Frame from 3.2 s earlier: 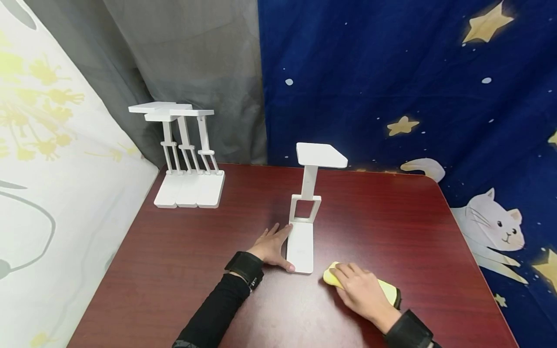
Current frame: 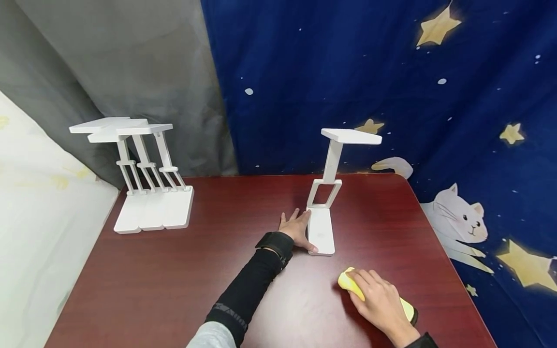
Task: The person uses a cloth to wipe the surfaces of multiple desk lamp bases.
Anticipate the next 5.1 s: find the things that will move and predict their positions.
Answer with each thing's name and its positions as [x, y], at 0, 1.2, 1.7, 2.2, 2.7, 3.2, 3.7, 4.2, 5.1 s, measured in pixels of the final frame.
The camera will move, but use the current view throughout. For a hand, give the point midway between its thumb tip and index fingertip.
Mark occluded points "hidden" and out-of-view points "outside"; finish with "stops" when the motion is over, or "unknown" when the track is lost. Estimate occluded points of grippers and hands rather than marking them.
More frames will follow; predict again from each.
yellow cloth: [376, 296] [389, 305] [394, 307] [391, 307] [386, 309] [382, 312] [375, 311] [369, 310] [363, 307]
white desk lamp with open-frame arm: [329, 180] [345, 170] [350, 167] stops
left hand: [317, 230] [332, 219] [336, 216] [338, 218] unknown
right hand: [355, 283] [367, 291] [372, 290] [370, 291] [363, 293] [359, 296] [353, 294] [346, 295] [341, 293]

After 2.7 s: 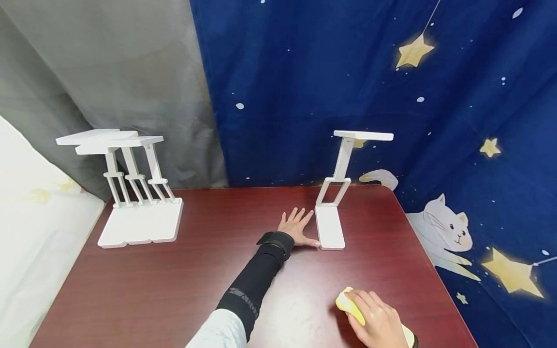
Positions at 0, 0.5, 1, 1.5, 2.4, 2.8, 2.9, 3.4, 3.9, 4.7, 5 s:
yellow cloth: [374, 318] [370, 322] [363, 320] [358, 320] [352, 317] [352, 316] stops
right hand: [352, 303] [348, 305] [342, 304] [335, 306] [330, 303] stops

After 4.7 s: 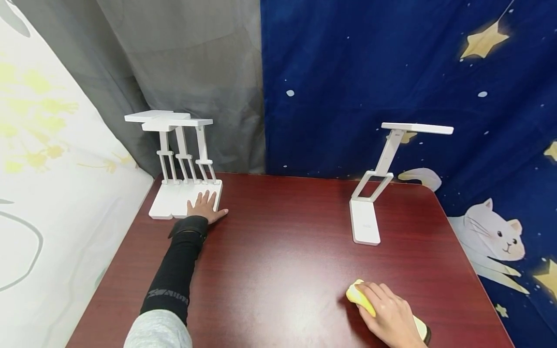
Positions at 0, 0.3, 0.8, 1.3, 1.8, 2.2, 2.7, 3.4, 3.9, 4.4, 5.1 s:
yellow cloth: [386, 309] [386, 309] [388, 311] [390, 313] [393, 317] [395, 321] [393, 321] [390, 319] [382, 313] [362, 301] [337, 277]
white desk lamp with twin-rod arm: [204, 160] [204, 161] [207, 162] [210, 164] [217, 167] [222, 169] [228, 173] [247, 184] [268, 193] [281, 201] [294, 212]
left hand: [224, 201] [224, 201] [224, 201] [226, 204] [232, 207] [236, 210] [243, 212] [261, 226] [278, 236] [289, 246] [301, 258]
right hand: [363, 294] [364, 294] [367, 297] [367, 297] [370, 301] [371, 302] [370, 303] [368, 301] [359, 298] [342, 289] [320, 268]

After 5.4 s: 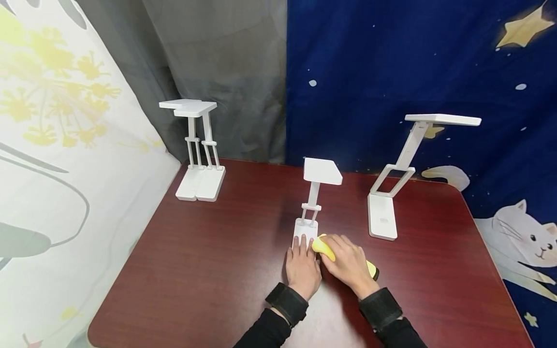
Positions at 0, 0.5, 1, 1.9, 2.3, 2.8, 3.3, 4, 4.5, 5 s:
yellow cloth: [344, 257] [343, 249] [334, 243] [331, 245] [331, 247] [331, 250] [331, 252] [332, 256] [333, 261] [333, 272]
left hand: [319, 251] [311, 243] [302, 248] unknown
right hand: [327, 247] [326, 239] [317, 233] [316, 236] [315, 238] [314, 241] [315, 243] [314, 246] [314, 252] [314, 263]

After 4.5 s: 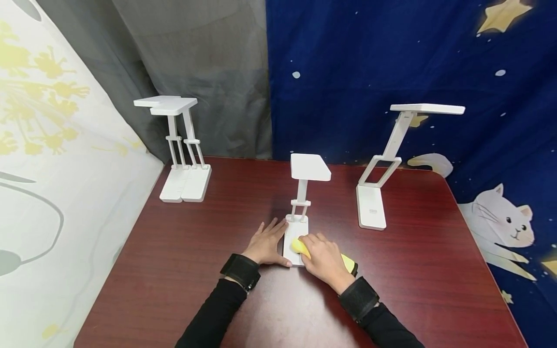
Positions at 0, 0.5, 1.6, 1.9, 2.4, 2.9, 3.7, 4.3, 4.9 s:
yellow cloth: [324, 256] [324, 267] [327, 250] [313, 236] [311, 235] [311, 242] [308, 254] [311, 260] [315, 269]
right hand: [305, 248] [305, 259] [307, 242] [296, 228] [294, 229] [293, 237] [292, 254] [295, 259] [298, 270]

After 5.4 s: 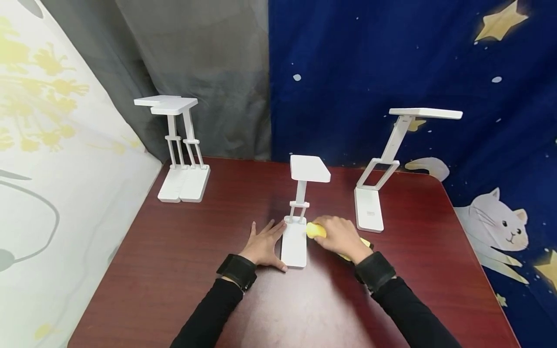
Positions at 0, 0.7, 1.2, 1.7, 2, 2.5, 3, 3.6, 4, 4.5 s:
yellow cloth: [339, 240] [329, 233] [329, 235] [329, 240] [330, 242] [331, 248] [333, 255] [333, 263] [333, 267] [333, 275]
right hand: [318, 233] [315, 221] [314, 223] [313, 229] [314, 231] [314, 238] [314, 245] [314, 253] [314, 258] [313, 272]

